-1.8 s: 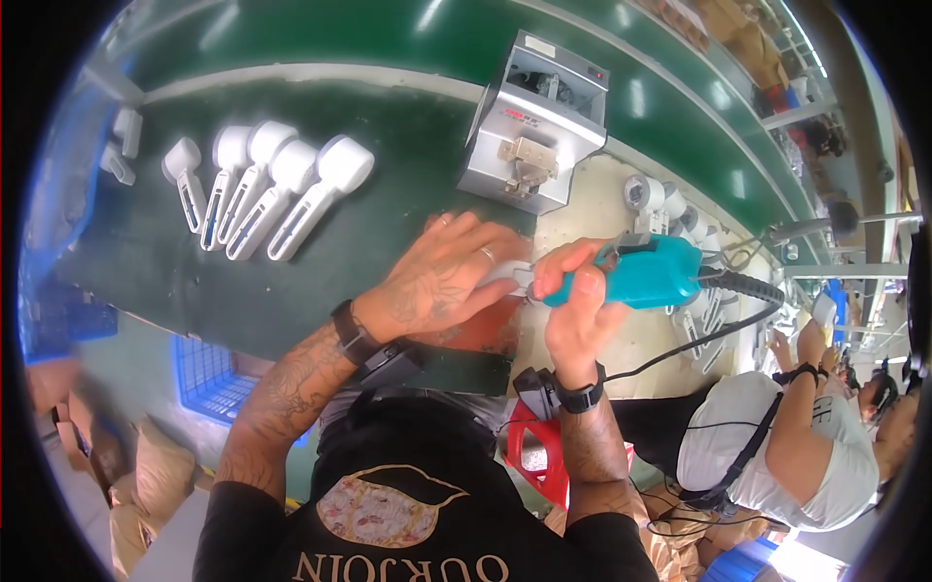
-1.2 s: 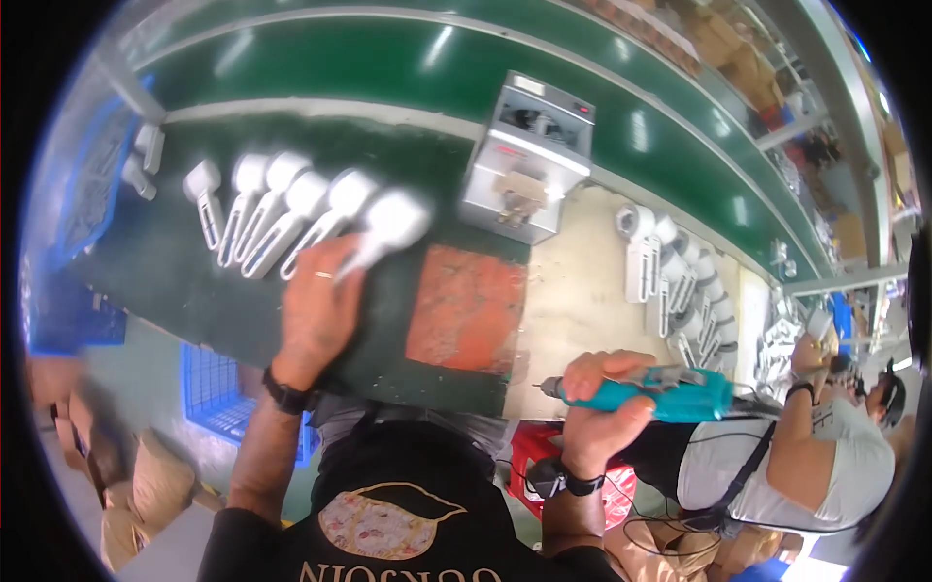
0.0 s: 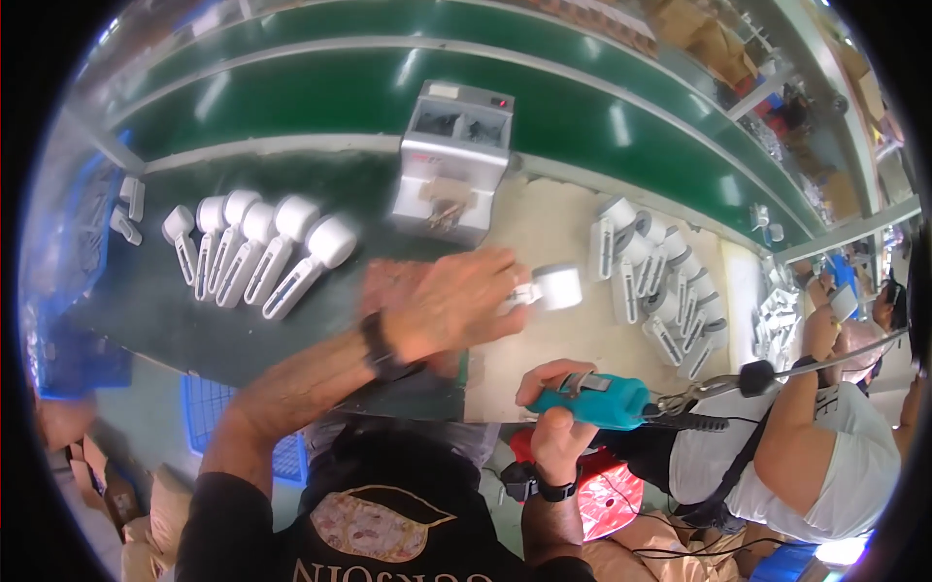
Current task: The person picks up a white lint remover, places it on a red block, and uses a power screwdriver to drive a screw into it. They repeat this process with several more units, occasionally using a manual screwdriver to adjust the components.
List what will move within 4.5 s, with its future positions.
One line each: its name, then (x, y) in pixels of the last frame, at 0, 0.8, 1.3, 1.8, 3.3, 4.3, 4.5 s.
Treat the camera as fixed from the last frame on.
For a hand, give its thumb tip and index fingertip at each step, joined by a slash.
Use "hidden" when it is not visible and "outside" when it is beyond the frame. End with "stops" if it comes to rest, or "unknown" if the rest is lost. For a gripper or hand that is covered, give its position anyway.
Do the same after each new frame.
teal power screwdriver: (597, 400) (561, 314) (526, 299) (532, 302) (535, 302) (505, 146) (497, 164)
white lint remover: (524, 294) (432, 324) (430, 325) (427, 329) (423, 323) (428, 308) (426, 306)
left hand: (516, 301)/(517, 280) (447, 338)/(442, 310) (447, 340)/(436, 315) (448, 342)/(424, 324) (447, 337)/(429, 315) (451, 327)/(453, 286) (443, 325)/(449, 285)
right hand: (558, 422)/(547, 370) (539, 327)/(507, 274) (489, 312)/(479, 262) (480, 320)/(477, 263) (489, 315)/(478, 262) (470, 136)/(460, 146) (459, 162)/(452, 170)

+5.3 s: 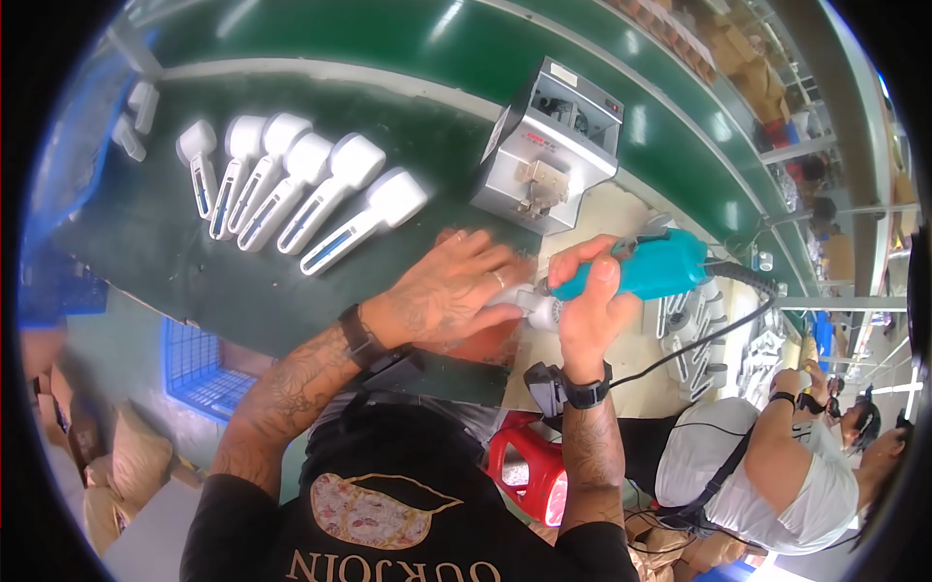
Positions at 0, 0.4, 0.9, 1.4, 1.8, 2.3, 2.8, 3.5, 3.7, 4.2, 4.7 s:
teal power screwdriver: (641, 269) (633, 256) (638, 164) (680, 340) (689, 368) (659, 331) (639, 315) (670, 388) (668, 413) (656, 421) (655, 425)
white lint remover: (515, 301) (513, 298) (512, 299) (519, 316) (529, 306) (531, 312) (528, 311) (521, 335) (518, 343) (388, 236) (343, 197)
left hand: (511, 315)/(518, 279) (511, 311)/(523, 273) (506, 301)/(527, 270) (510, 323)/(533, 283) (501, 314)/(516, 291) (507, 324)/(543, 290) (502, 321)/(536, 291) (501, 346)/(523, 309) (505, 351)/(530, 324) (375, 262)/(390, 224) (532, 269)/(530, 235)
right hand: (608, 262)/(585, 249) (602, 245)/(577, 241) (600, 143)/(579, 143) (671, 351)/(627, 291) (689, 385)/(641, 316) (633, 338)/(607, 282) (608, 316)/(585, 284) (682, 402)/(635, 344) (688, 435)/(643, 374) (662, 444)/(623, 387) (637, 450)/(615, 386)

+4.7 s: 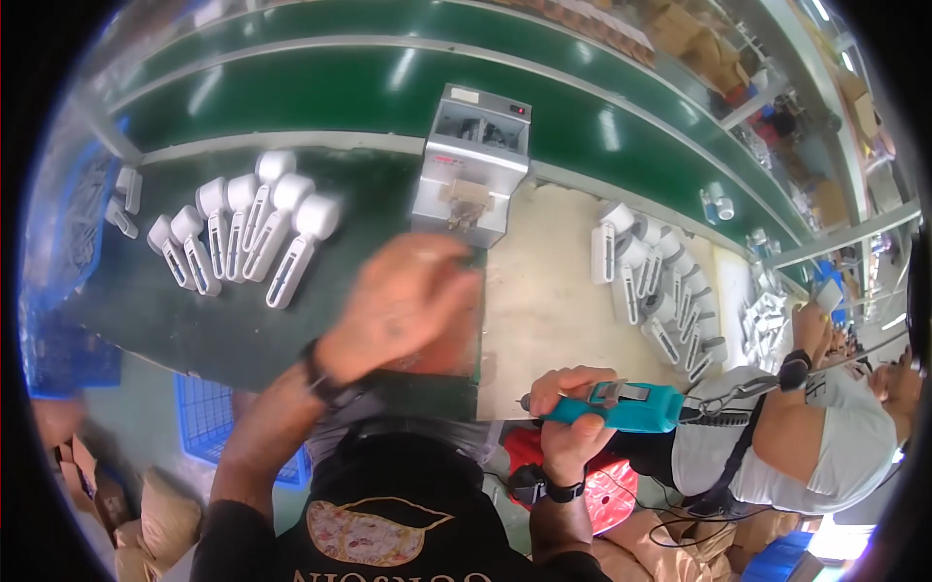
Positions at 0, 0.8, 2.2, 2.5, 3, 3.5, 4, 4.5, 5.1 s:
teal power screwdriver: (615, 406) (611, 363) (561, 238) (558, 250) (548, 254) (529, 158) (567, 234) (558, 285) (554, 293)
white lint remover: (606, 242) (571, 266) (469, 312) (466, 315) (465, 314) (456, 311) (468, 313) stops
left hand: (463, 278)/(454, 247) (573, 276)/(560, 264) (465, 327)/(465, 288) (464, 329)/(464, 292) (464, 327)/(460, 290) (463, 327)/(465, 288) (452, 317)/(465, 287) stops
right hand: (592, 434)/(569, 375) (571, 360)/(577, 339) (514, 229)/(503, 217) (517, 251)/(507, 236) (508, 254)/(497, 256) (496, 149)/(488, 149) (522, 226)/(506, 222) (515, 286)/(506, 269) (511, 296)/(503, 281)

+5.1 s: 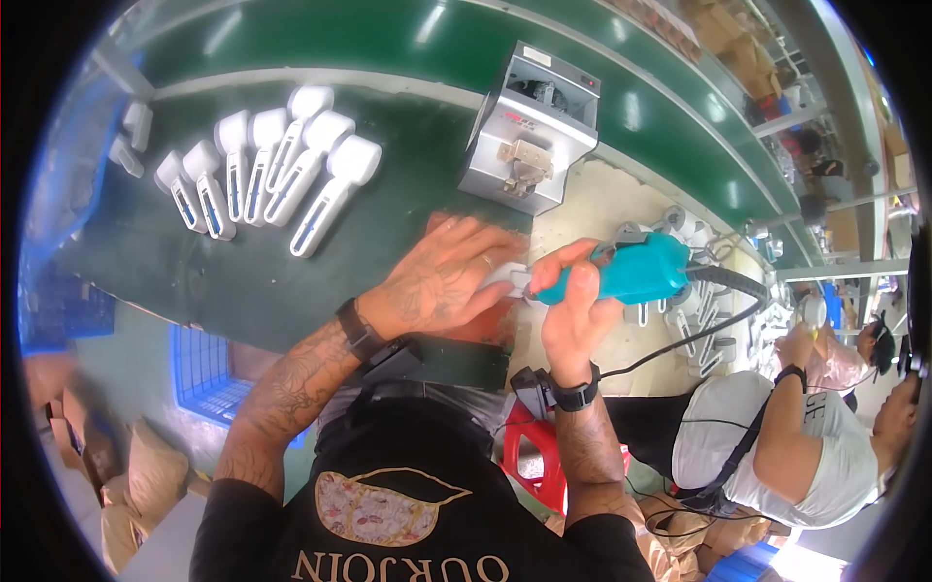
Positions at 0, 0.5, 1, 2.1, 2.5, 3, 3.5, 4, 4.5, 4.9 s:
teal power screwdriver: (620, 274) (640, 377) (661, 394) (669, 337) (644, 164) (603, 134) (638, 234) (619, 240) (641, 159) (607, 137)
white lint remover: (508, 278) (385, 207) (362, 200) stops
white lint remover: (635, 268) (635, 268) (635, 268) (526, 278) (512, 281) (500, 275) stops
left hand: (497, 289)/(514, 253) (374, 242)/(372, 211) (599, 289)/(605, 264) (506, 287)/(525, 255) (507, 291)/(514, 259) stops
right hand: (583, 271)/(566, 253) (642, 398)/(607, 343) (648, 418)/(620, 357) (650, 347)/(607, 291) (622, 148)/(589, 134) (571, 121)/(552, 124) (604, 225)/(580, 206) (584, 234)/(564, 226) (608, 140)/(580, 136) (576, 126)/(558, 129)

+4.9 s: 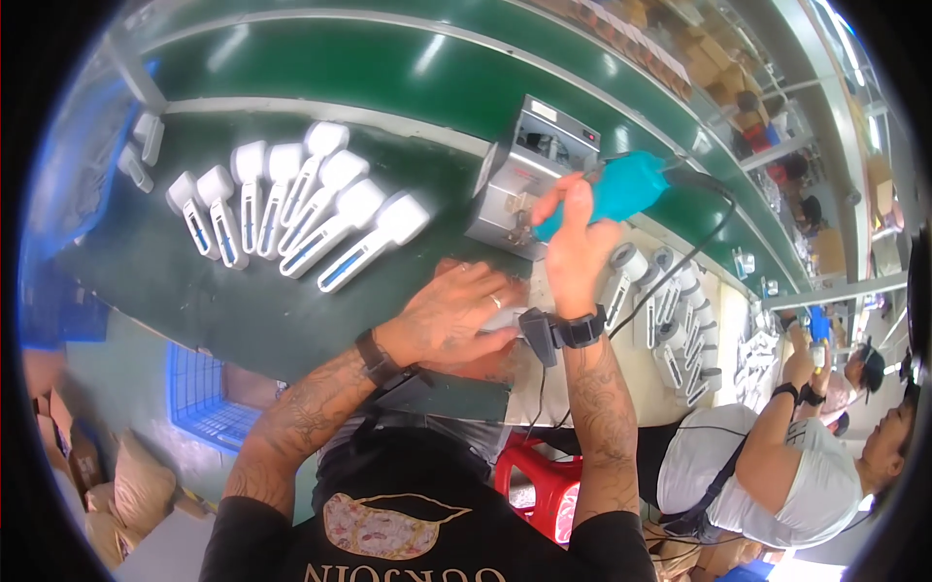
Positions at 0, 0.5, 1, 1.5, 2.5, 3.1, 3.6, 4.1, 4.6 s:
teal power screwdriver: (609, 194) (635, 314) (613, 312) (661, 381) (638, 396) (632, 401) (644, 211) (595, 194) (626, 272)
white lint remover: (508, 319) (516, 318) (511, 318) (505, 366) (168, 225) stops
white lint remover: (619, 284) (619, 284) (619, 284) (619, 284) (619, 284) (576, 300) (517, 312) (505, 310) (505, 312)
left hand: (508, 334)/(518, 297) (504, 327)/(521, 292) (501, 327)/(516, 295) (481, 374)/(496, 344) (614, 299)/(604, 270) (570, 318)/(573, 292) (512, 326)/(522, 290) (507, 330)/(516, 294) (507, 330)/(515, 295)
right hand: (581, 184)/(564, 184) (607, 311)/(581, 281) (576, 313)/(562, 302) (654, 393)/(616, 350) (617, 405)/(597, 366) (618, 411)/(596, 369) (629, 197)/(596, 182) (580, 188)/(556, 188) (607, 273)/(579, 248)

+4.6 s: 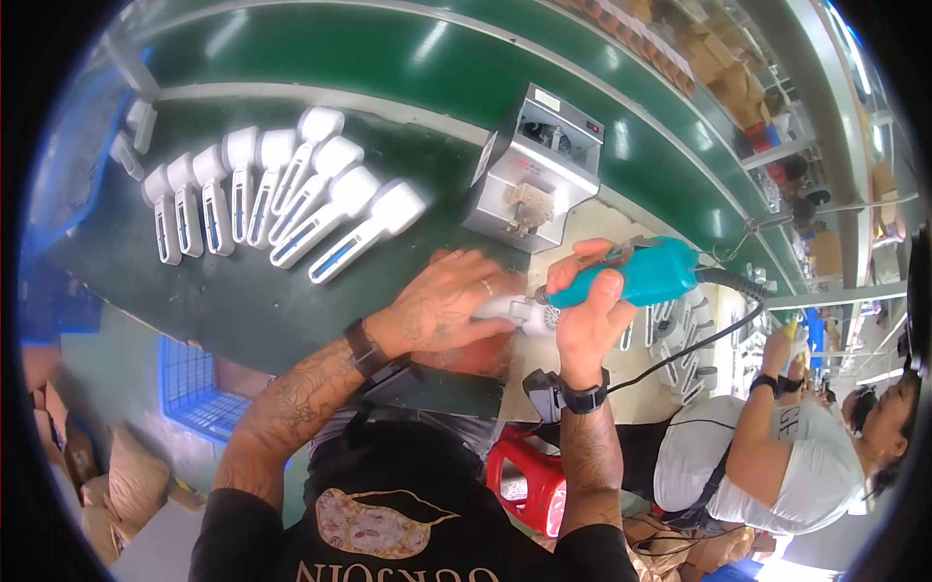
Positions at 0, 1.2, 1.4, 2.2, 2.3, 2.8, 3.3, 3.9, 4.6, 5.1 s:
teal power screwdriver: (632, 276) (621, 191) (604, 192) (621, 314) (611, 316) (628, 326) (644, 381) (651, 416) (638, 394) (675, 266)
white lint remover: (505, 310) (505, 312) (501, 310) (510, 311) (509, 312) (499, 339) (129, 234) (148, 227) stops
white lint remover: hidden (628, 299) (628, 299) (628, 299) (628, 299) (628, 299) (628, 299) (628, 299) (569, 312) (521, 314)
left hand: (506, 329)/(516, 292) (509, 331)/(519, 295) (501, 327)/(513, 294) (498, 323)/(521, 290) (498, 324)/(519, 294) (492, 347)/(501, 331) (141, 260)/(124, 248) (632, 307)/(609, 288) (556, 320)/(559, 301) (506, 322)/(521, 292)
right hand: (613, 277)/(584, 248) (596, 173)/(574, 170) (589, 185)/(564, 184) (594, 321)/(563, 292) (588, 323)/(559, 298) (627, 333)/(590, 305) (646, 394)/(608, 350) (641, 437)/(614, 384) (621, 406)/(595, 359) (666, 261)/(619, 220)

